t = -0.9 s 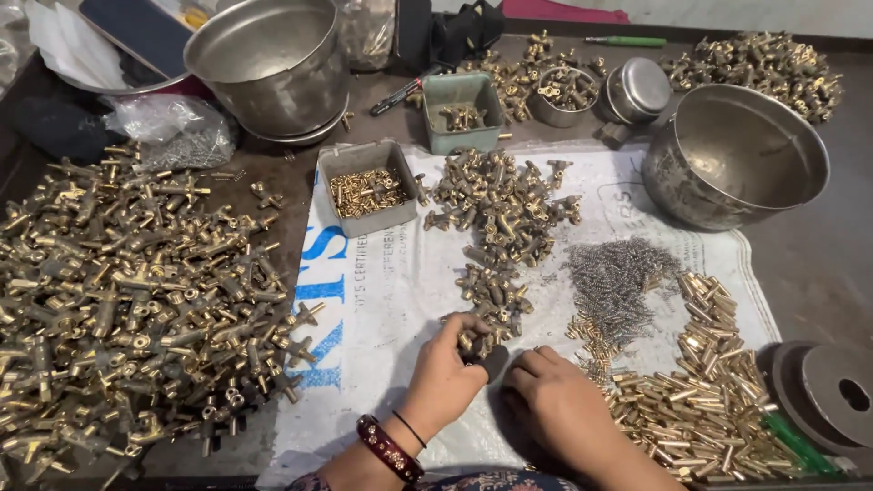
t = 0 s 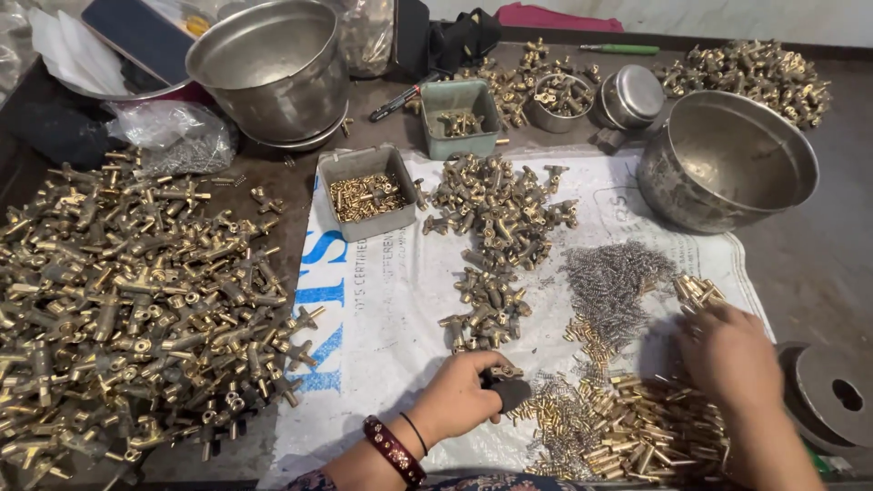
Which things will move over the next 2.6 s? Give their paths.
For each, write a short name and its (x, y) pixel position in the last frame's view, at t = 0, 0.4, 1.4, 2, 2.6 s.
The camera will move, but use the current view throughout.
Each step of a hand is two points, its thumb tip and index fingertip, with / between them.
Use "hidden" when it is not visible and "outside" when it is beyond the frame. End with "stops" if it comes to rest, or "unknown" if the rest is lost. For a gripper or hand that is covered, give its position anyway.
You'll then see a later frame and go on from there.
brass valve body: (502, 372) (503, 372) (484, 391) (479, 392) (492, 399)
left hand: (503, 397)/(519, 378) (504, 395)/(529, 382) (499, 356)/(512, 374) (484, 354)/(501, 374) (503, 356)/(513, 385)
right hand: (677, 324)/(685, 309) (677, 342)/(683, 328) (530, 408)/(527, 391) (510, 384)/(508, 368) (536, 333)/(539, 322)

